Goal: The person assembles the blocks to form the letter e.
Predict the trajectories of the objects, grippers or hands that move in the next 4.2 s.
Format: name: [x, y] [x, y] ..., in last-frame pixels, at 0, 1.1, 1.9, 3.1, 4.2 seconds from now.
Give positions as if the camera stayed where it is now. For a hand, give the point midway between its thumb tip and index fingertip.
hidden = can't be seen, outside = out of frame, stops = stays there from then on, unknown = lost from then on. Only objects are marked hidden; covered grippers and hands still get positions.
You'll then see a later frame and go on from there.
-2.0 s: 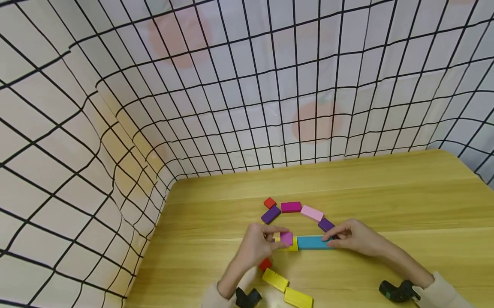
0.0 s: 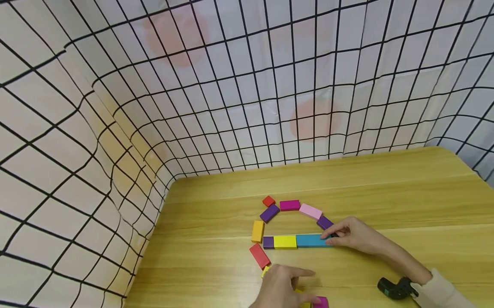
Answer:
small red cube block: [269, 201] [266, 200] [260, 197] [339, 300] hidden
left hand: [316, 272] [269, 194] [265, 197] [344, 296] unknown

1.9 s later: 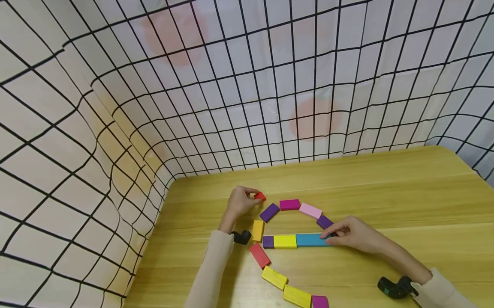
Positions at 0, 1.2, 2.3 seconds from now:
small red cube block: [260, 197] [339, 299] hidden
left hand: [265, 197] [344, 295] unknown

